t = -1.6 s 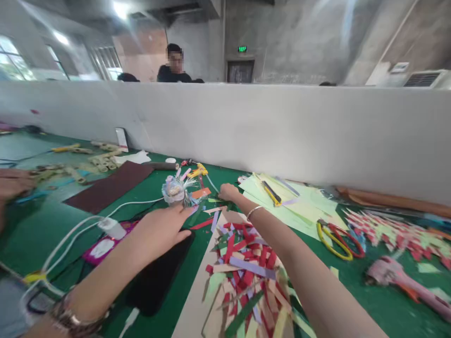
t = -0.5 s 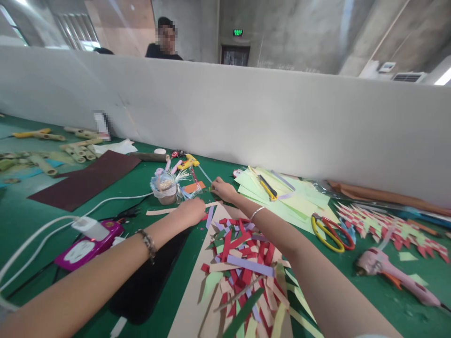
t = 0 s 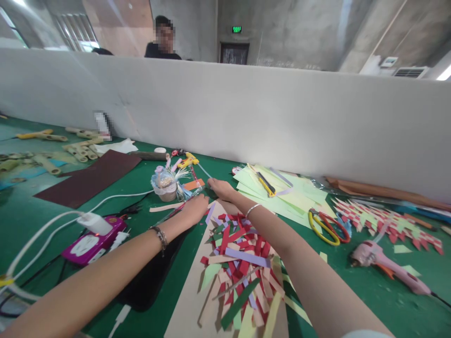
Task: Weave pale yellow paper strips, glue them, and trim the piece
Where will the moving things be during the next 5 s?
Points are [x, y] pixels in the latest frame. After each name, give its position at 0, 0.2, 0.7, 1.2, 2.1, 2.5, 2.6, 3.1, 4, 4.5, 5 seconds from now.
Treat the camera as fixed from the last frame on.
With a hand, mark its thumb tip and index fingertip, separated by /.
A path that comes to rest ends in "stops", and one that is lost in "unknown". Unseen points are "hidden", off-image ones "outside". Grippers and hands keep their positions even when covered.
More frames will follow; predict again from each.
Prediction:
beige sheet piled with colored paper scraps: [233, 268] [233, 268] [233, 268] [233, 268] [237, 275] [235, 273] [236, 274] [236, 270] [241, 265] [241, 253] [241, 242]
red paper strip: [205, 211] [205, 211] [206, 210] [196, 215] [203, 187] [224, 211] [228, 231] hidden hidden hidden hidden
lavender paper strip: [210, 214] [210, 214] [210, 214] [210, 214] [210, 214] [210, 214] [210, 214] [210, 214] [210, 214] [201, 217] [200, 209]
left hand: [203, 206]/[205, 206] [202, 206]/[207, 208] [204, 201]/[204, 205] [199, 210]/[217, 208] [205, 181]/[207, 181] [224, 206]/[224, 205] [228, 224]/[228, 223] [228, 237]/[228, 239] [203, 328]/[221, 280] [198, 222]/[207, 209] [200, 206]/[198, 208]
right hand: [212, 191]/[209, 186] [212, 188]/[212, 183] [251, 207]/[246, 208] [242, 250]/[234, 241] [231, 273]/[217, 236] [227, 269]/[217, 234] [228, 270]/[218, 232] [236, 219]/[233, 205] [244, 212]/[242, 213] unknown

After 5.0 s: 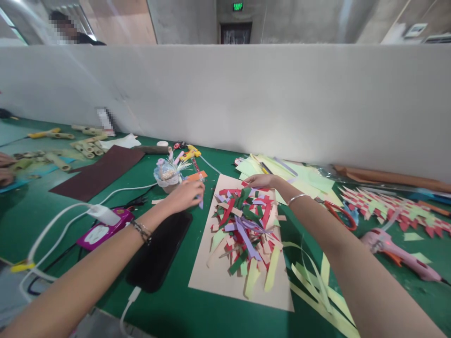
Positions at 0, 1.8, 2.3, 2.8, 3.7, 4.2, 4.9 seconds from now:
beige sheet piled with colored paper scraps: [244, 231] [223, 187] [223, 177] [225, 174] [221, 175] [222, 168] [227, 167]
lavender paper strip: [201, 200] [216, 163] hidden hidden hidden hidden hidden
left hand: [201, 198]/[201, 199] [220, 165]/[221, 167] [224, 164]/[224, 165] [243, 172]/[240, 163] [241, 180]/[239, 165] [243, 163]/[242, 162] [246, 167]/[247, 156]
right hand: [243, 190]/[241, 192] [228, 163]/[226, 164] [236, 147]/[237, 145] [247, 190]/[252, 170] [267, 171]/[269, 168] [269, 168]/[271, 166] [270, 167]/[272, 166]

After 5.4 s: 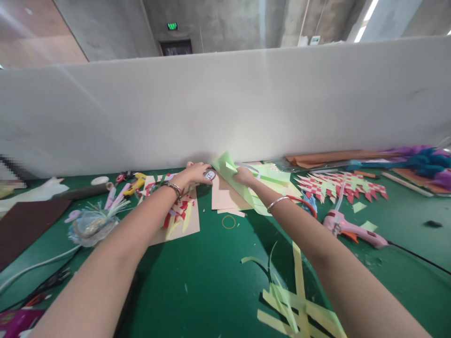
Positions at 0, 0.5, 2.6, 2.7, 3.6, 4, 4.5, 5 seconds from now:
round white disc with red rim: [209, 175] [225, 200] [223, 199] stops
left hand: [212, 183]/[211, 170] [228, 212]/[229, 194] [220, 190]/[219, 188] [220, 191]/[220, 187] [213, 176]/[211, 177] [175, 172]/[168, 177] [203, 191]/[202, 182] [223, 208]/[221, 189]

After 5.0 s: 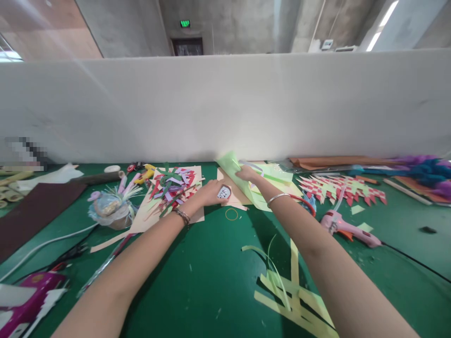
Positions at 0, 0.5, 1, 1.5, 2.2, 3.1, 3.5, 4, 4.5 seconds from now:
round white disc with red rim: [224, 192] [198, 174] [224, 177] [225, 186] hidden hidden hidden [227, 181] [227, 181]
red and beige paper strips: hidden hidden hidden hidden hidden [227, 200] [226, 199] [225, 197] [238, 200]
left hand: [227, 201]/[226, 183] [202, 180]/[199, 160] [226, 185]/[226, 166] [228, 190]/[225, 176] [223, 206]/[225, 200] [226, 185]/[225, 188] [217, 184]/[218, 186] [216, 192]/[217, 194] [234, 200]/[228, 191]

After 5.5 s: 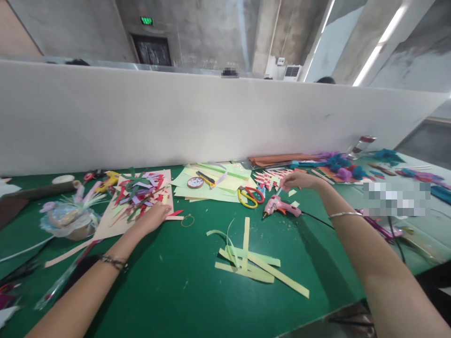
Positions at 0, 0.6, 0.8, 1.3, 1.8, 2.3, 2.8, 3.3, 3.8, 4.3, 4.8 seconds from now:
red and beige paper strips: [175, 215] [177, 214] [177, 217] [177, 219] [172, 223] [205, 245] hidden hidden hidden hidden hidden
small pale green paper scraps: [292, 192] [300, 199] [300, 199] [303, 198] [305, 196] [193, 267] hidden hidden hidden hidden hidden
left hand: [167, 213]/[170, 216] [162, 224]/[172, 214] [167, 224]/[168, 222] [162, 228]/[168, 223] [159, 229]/[168, 227] [203, 243]/[201, 255] [171, 223]/[176, 240] [144, 195]/[140, 198] [137, 202]/[137, 189] [175, 217]/[183, 214] [192, 232]/[193, 236]
right hand: [284, 186]/[280, 190] [293, 205]/[288, 198] [292, 205]/[289, 200] [289, 201]/[288, 198] [308, 200]/[308, 200] [198, 258]/[197, 262] [198, 266]/[185, 257] [235, 265]/[228, 262] [241, 266]/[234, 265] [244, 262]/[242, 255] [242, 267]/[239, 255]

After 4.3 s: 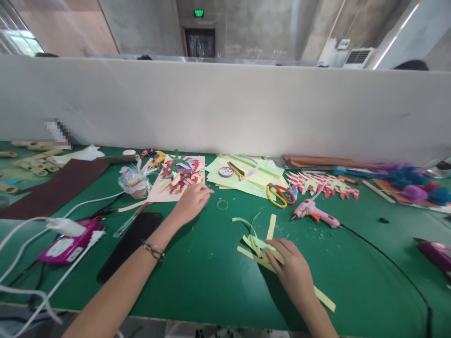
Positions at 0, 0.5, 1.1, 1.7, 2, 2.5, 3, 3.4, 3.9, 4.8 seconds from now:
bunch of pale yellow paper strips: [268, 253] [265, 253] [265, 251] [267, 252] [267, 253] [269, 252] [258, 235] [244, 213] [241, 210] [236, 198]
pale yellow paper strips: hidden hidden hidden hidden hidden hidden [235, 237] [212, 223] [207, 210] [208, 188]
left hand: [209, 195]/[214, 194] [220, 212]/[220, 215] [220, 199]/[223, 185] [262, 234]/[261, 229] [256, 235]/[256, 224] [249, 253]/[255, 254] [233, 252]/[240, 239] [215, 224]/[223, 231] [216, 195]/[220, 194] [218, 169]/[224, 177]
right hand: [266, 250]/[265, 244] [262, 255]/[261, 243] [262, 250]/[261, 247] [267, 232]/[261, 234] [269, 234]/[264, 237] [282, 268]/[275, 248] [266, 241]/[267, 245] [248, 213]/[253, 224] [236, 199]/[238, 205] [237, 190]/[236, 199]

